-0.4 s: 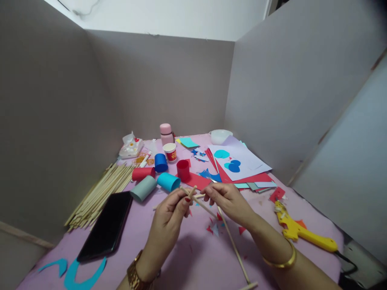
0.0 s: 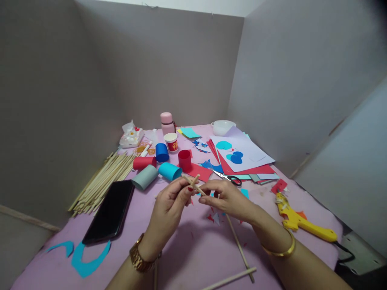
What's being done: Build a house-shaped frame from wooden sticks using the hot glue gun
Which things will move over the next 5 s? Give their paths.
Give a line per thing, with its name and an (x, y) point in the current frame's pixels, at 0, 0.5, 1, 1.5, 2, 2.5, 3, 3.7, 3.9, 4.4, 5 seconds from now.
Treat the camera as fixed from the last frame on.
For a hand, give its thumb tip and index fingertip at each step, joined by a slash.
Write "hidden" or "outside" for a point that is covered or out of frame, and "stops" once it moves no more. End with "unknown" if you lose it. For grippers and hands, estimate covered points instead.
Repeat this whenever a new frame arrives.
wooden stick: (179, 188) (177, 176) (178, 168) (181, 167) (181, 168) (180, 169) (180, 167) (171, 163) (170, 163) (167, 166) (166, 168)
wooden stick: (201, 192) (199, 177) (196, 167) (196, 166) (196, 165) (196, 167) (195, 166) (208, 155) (208, 156) (213, 157) (214, 157)
left hand: (191, 186)/(198, 188) (187, 170)/(192, 169) (188, 159)/(193, 156) (190, 159)/(194, 157) (191, 160)/(194, 157) (190, 161)/(194, 159) (189, 161)/(193, 160) (177, 153)/(181, 152) (176, 153)/(180, 152) (174, 154)/(179, 155) (172, 153)/(178, 155)
right hand: (198, 198)/(197, 202) (222, 163)/(214, 172) (206, 181)/(203, 181) (207, 180)/(204, 180) (210, 177)/(206, 176) (209, 180)/(206, 177) (209, 181)/(206, 183) (215, 176)/(211, 178) (216, 177)/(211, 178) (217, 178)/(213, 180) (217, 178)/(214, 181)

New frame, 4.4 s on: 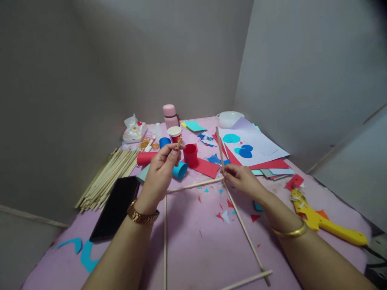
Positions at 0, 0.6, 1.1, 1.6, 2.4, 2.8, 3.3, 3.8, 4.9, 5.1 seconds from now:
wooden stick: (172, 163) (170, 164) (173, 160) (174, 160) (178, 164) (183, 167) (184, 167) (185, 166) (189, 165) (189, 165)
wooden stick: (221, 151) (221, 152) (223, 148) (222, 148) (207, 162) (202, 165) (204, 164) (202, 165) (201, 162) (204, 161)
left hand: (179, 149)/(184, 149) (176, 148)/(183, 150) (176, 147)/(182, 150) (177, 148)/(182, 150) (186, 154)/(190, 149) (197, 160)/(198, 151) (195, 158)/(197, 150) (193, 156)/(195, 148) (197, 157)/(198, 152) (196, 156)/(199, 153)
right hand: (225, 174)/(220, 176) (225, 174)/(222, 177) (226, 172)/(222, 175) (226, 172)/(222, 174) (221, 175)/(219, 180) (220, 176)/(219, 182) (222, 174)/(217, 175) (220, 181)/(220, 184) (219, 177)/(220, 181) (225, 163)/(225, 173)

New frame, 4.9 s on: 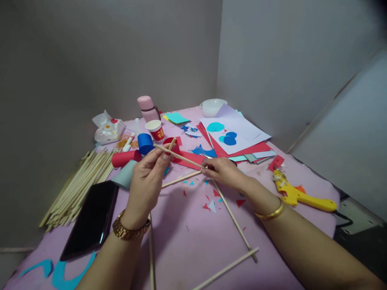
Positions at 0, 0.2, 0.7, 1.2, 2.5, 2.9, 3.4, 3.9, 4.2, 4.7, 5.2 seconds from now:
wooden stick: (163, 163) (162, 162) (161, 162) (161, 163) (152, 168) (152, 168) (152, 169) (154, 166) (158, 164) (160, 163) (162, 164)
right hand: (202, 170)/(204, 173) (206, 155)/(208, 165) (198, 173)/(199, 167) (197, 173)/(198, 166) (201, 158)/(203, 170) (197, 164)/(196, 165) (195, 168)/(193, 174) (196, 166)/(194, 171) (212, 146)/(209, 151) (209, 172)/(202, 167) (204, 171)/(202, 175)

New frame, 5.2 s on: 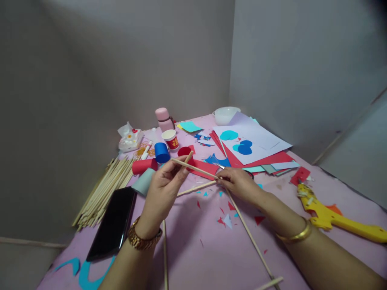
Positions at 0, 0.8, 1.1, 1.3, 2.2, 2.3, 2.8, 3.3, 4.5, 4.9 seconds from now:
wooden stick: (178, 174) (66, 234) outside outside (112, 270) (111, 268) (106, 282) (135, 235) (113, 288) (113, 288)
wooden stick: (196, 169) (242, 153) (242, 193) (230, 251) outside outside outside stops
square wooden stick frame: (209, 244) (209, 244) (209, 244) (209, 244) (209, 244) (209, 244) (209, 244) (209, 244) (203, 234) (206, 236)
left hand: (189, 168)/(189, 159) (101, 189)/(106, 174) (101, 213)/(112, 194) unknown
right hand: (218, 181)/(216, 185) (228, 176)/(228, 180) (232, 208)/(233, 212) (229, 234)/(230, 236) outside outside outside/(138, 279) (287, 243)/(270, 224) (240, 219)/(246, 226) (256, 225)/(259, 227)

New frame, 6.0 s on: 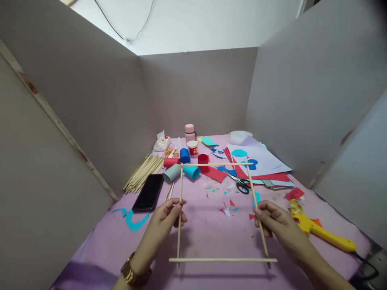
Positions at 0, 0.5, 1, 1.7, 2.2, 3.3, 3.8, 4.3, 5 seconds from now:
square wooden stick frame: (220, 212) (211, 210) (222, 214) (224, 211) (222, 210) (209, 215) stops
yellow hot glue gun: (312, 227) (312, 227) (312, 227) (312, 227) (312, 227) (312, 227) (303, 216) (293, 202) (263, 191)
left hand: (184, 203)/(185, 204) (184, 204)/(182, 204) (185, 216)/(189, 215) (186, 233)/(191, 235) (184, 231)/(190, 235) unknown
right hand: (254, 208)/(256, 215) (251, 204)/(255, 211) (252, 208)/(255, 215) (251, 208)/(255, 213) (250, 207)/(254, 213) (267, 214)/(264, 210) (316, 229)/(301, 213) (279, 200)/(274, 206) (251, 191)/(252, 204)

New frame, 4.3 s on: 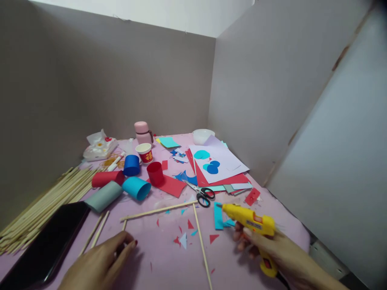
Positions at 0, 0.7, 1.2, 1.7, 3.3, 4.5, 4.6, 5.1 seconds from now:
wooden stick: (94, 244) (94, 244) (94, 244) (80, 287) (165, 187) (174, 205) stops
yellow hot glue gun: (256, 224) (225, 209) (228, 214) (230, 217) (236, 210) (222, 204) stops
left hand: (142, 242)/(139, 247) (176, 206)/(177, 211) (146, 216)/(148, 218) (92, 257)/(86, 274) (169, 184)/(168, 185) (182, 203)/(183, 209) (182, 202)/(184, 208) (183, 200)/(183, 207)
right hand: (242, 227)/(237, 231) (212, 213)/(214, 229) (215, 217)/(213, 232) (218, 223)/(217, 234) (223, 210)/(219, 230) (210, 204)/(211, 220) (211, 204)/(212, 220) (212, 202)/(216, 222)

